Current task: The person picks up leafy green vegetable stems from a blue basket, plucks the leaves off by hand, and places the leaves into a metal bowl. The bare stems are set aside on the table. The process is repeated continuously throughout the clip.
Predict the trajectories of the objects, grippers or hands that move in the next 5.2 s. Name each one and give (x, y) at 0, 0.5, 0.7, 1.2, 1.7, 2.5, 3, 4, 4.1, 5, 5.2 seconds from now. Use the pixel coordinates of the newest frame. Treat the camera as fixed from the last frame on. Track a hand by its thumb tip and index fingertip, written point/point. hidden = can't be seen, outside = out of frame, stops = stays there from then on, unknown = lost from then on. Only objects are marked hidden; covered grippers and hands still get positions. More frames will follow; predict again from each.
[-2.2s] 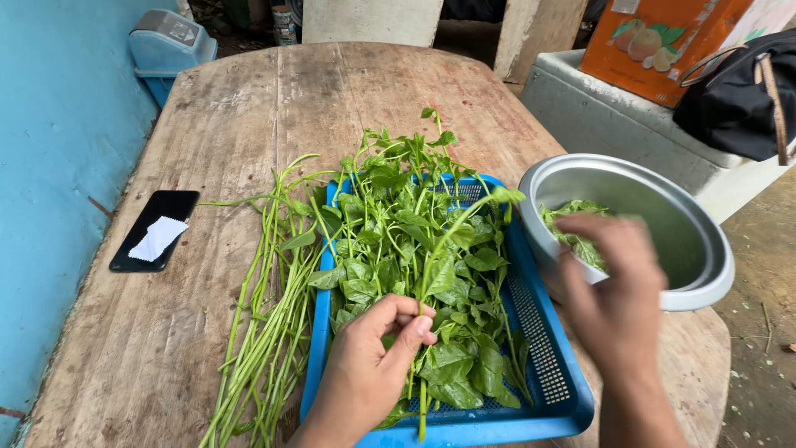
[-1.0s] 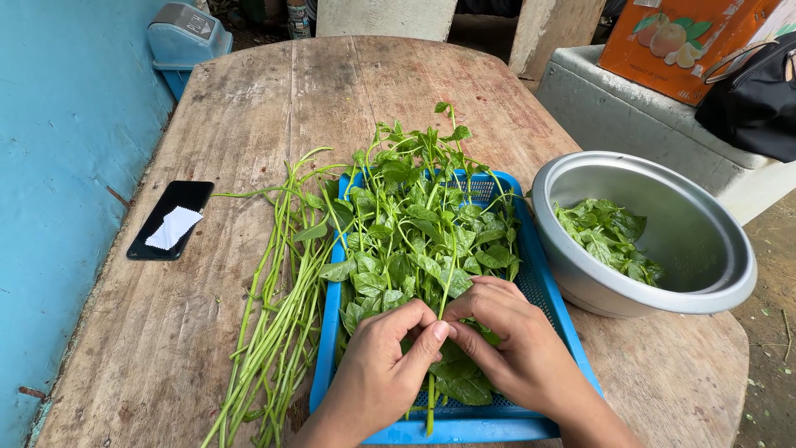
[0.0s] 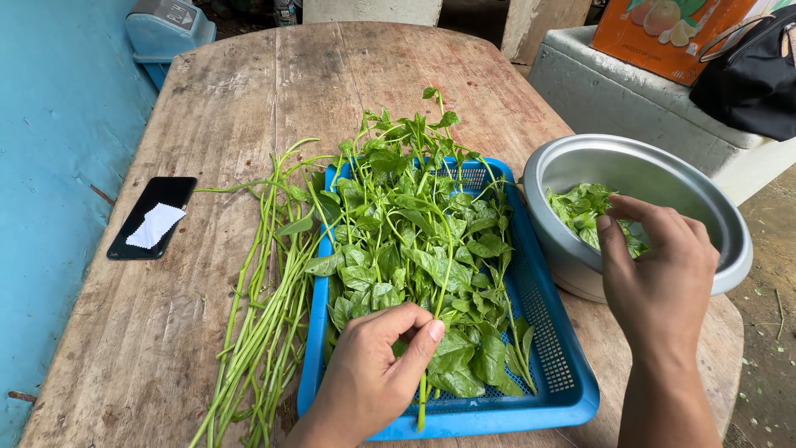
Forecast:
long green vine stem: (442, 292) (439, 298) (436, 301) (444, 314) (449, 295) (437, 280) (440, 277) (451, 291) (452, 289) (452, 283) (449, 293)
left hand: (437, 328)/(431, 339) (433, 337)/(419, 356) (432, 343)/(416, 359) (433, 356)/(430, 394) (436, 319)/(425, 325) (423, 317)/(414, 333) (427, 315)/(413, 329) (439, 327)/(423, 334) (440, 328)/(428, 336) (444, 302)/(429, 324) (439, 313)/(426, 334)
right hand: (599, 219)/(609, 204) (454, 309)/(437, 260) (438, 328)/(424, 308) (450, 327)/(430, 313) (441, 321)/(441, 311) (431, 326)/(436, 314) (598, 225)/(612, 218) (470, 288)/(462, 276) (472, 292)/(464, 283) (455, 311)/(457, 302) (448, 321)/(452, 313)

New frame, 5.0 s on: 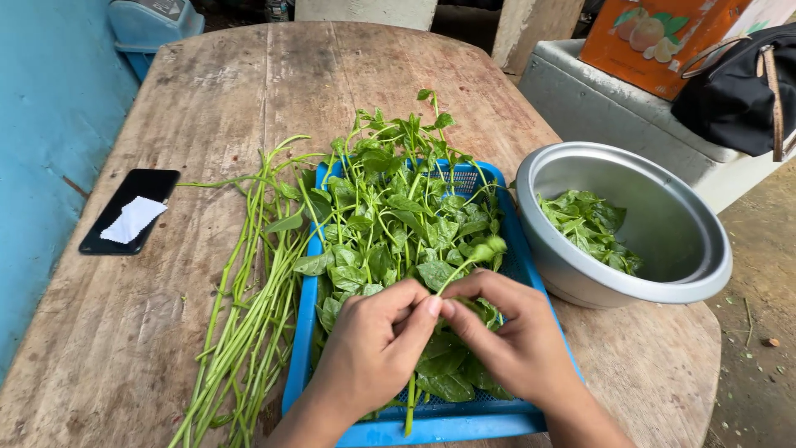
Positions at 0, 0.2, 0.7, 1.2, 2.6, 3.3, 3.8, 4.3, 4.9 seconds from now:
long green vine stem: (445, 284) (441, 293) (418, 282) (427, 286) (441, 304) (446, 312) (431, 297) (439, 309) (408, 277)
left hand: (437, 302)/(421, 325) (431, 313)/(417, 335) (406, 302)/(398, 328) (421, 307)/(410, 326) (435, 321)/(422, 342) (441, 329)/(417, 347) (422, 313)/(410, 333) (425, 326)/(416, 344) (395, 297)/(391, 316)
right hand: (447, 312)/(449, 303) (440, 322)/(444, 314) (491, 300)/(488, 297) (598, 232)/(610, 205) (467, 291)/(468, 276) (477, 289)/(482, 284) (656, 215)/(667, 207) (470, 286)/(467, 251) (473, 279)/(477, 265)

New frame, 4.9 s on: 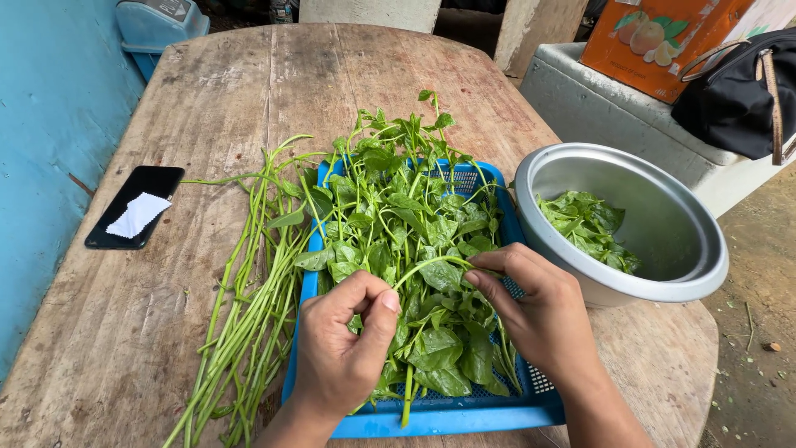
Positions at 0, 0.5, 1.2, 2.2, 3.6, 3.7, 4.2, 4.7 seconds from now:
long green vine stem: (407, 276) (416, 283) (410, 284) (397, 272) (298, 216) (289, 217) (134, 371) hidden
left hand: (393, 296)/(390, 314) (399, 292)/(401, 306) (396, 294)/(398, 316) (379, 286)/(393, 296) (279, 237)/(317, 233) (273, 231)/(311, 223) (137, 225)/(174, 190) (299, 268)/(276, 215)
right hand: (471, 279)/(475, 264) (476, 285)/(472, 272) (584, 241)/(593, 232) (476, 283)/(471, 278) (600, 227)/(618, 192) (574, 233)/(580, 204) (491, 318)/(461, 282) (481, 323)/(460, 290)

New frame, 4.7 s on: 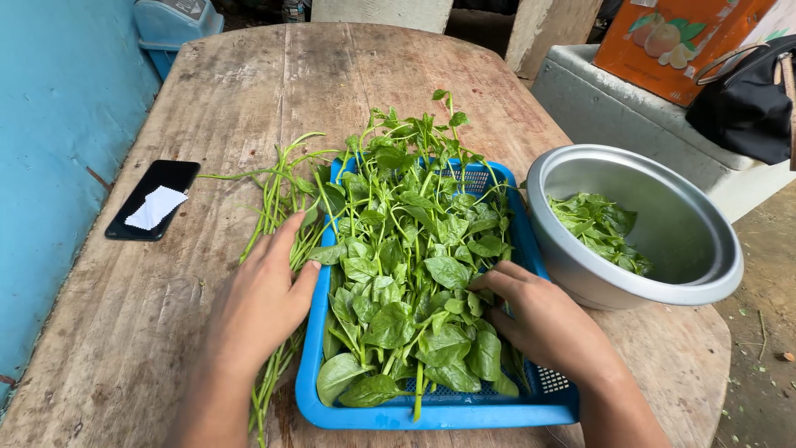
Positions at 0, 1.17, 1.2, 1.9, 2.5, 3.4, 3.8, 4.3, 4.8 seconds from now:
leafy green vine stem: (498, 305) (504, 278) (503, 277) (487, 277) (487, 257) (435, 247) (445, 244) (429, 241) (423, 239)
left hand: (314, 262)/(291, 209) (431, 309)/(435, 286) (435, 312)/(439, 289) (442, 321)/(444, 298) (453, 333)/(432, 318) (427, 291)/(420, 294) (435, 310)/(433, 295) (430, 304)/(425, 290) (428, 302)/(423, 287)
right hand: (492, 318)/(471, 285) (505, 270)/(505, 233) (504, 263)/(510, 228) (485, 288)/(480, 255) (486, 282)/(509, 240) (439, 316)/(447, 267) (442, 316)/(447, 268) (436, 321)/(444, 275) (434, 321)/(446, 300)

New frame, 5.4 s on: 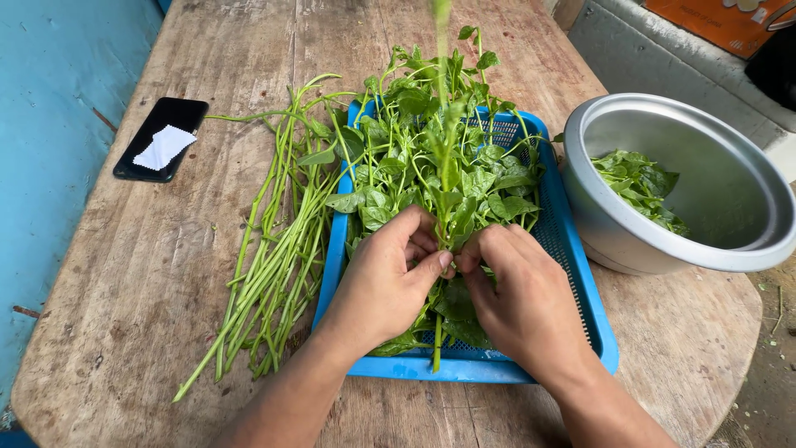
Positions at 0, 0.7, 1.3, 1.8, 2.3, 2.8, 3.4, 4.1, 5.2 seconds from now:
leafy green vine stem: (445, 187) (426, 186) (436, 187) (447, 194) (467, 197) (458, 186) (451, 183) (469, 192) (492, 209)
right hand: (467, 271)/(476, 266) (501, 238)/(500, 223) (609, 186)/(636, 152) (461, 274)/(467, 256) (462, 274)/(473, 266) (459, 268)/(469, 263) (524, 227)/(536, 216) (648, 194)/(660, 168) (463, 267)/(468, 251)

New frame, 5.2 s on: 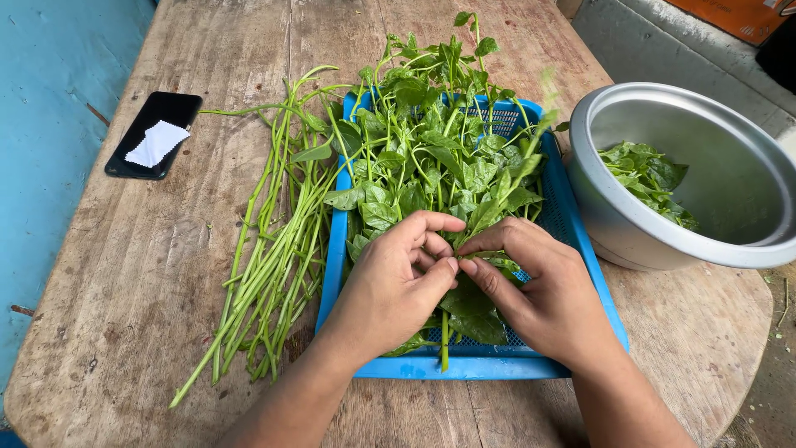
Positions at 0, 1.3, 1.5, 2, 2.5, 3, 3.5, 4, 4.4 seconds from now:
leafy green vine stem: (495, 209) (503, 208) (527, 210) (513, 208) (497, 259) (481, 260) (473, 261) (475, 328) (477, 396)
left hand: (453, 264)/(461, 229) (462, 256)/(455, 257) (466, 250)/(458, 251) (457, 253)/(451, 251) (462, 252)/(457, 247) (464, 248)/(462, 239) (475, 261)/(464, 252) (472, 346)/(459, 334) (488, 404)/(474, 387)
right hand: (466, 270)/(471, 253) (475, 262)/(486, 251) (596, 206)/(603, 201) (685, 200)/(689, 184) (468, 264)/(474, 234) (478, 264)/(478, 246) (486, 263)/(495, 257) (508, 347)/(514, 339) (520, 407)/(530, 399)

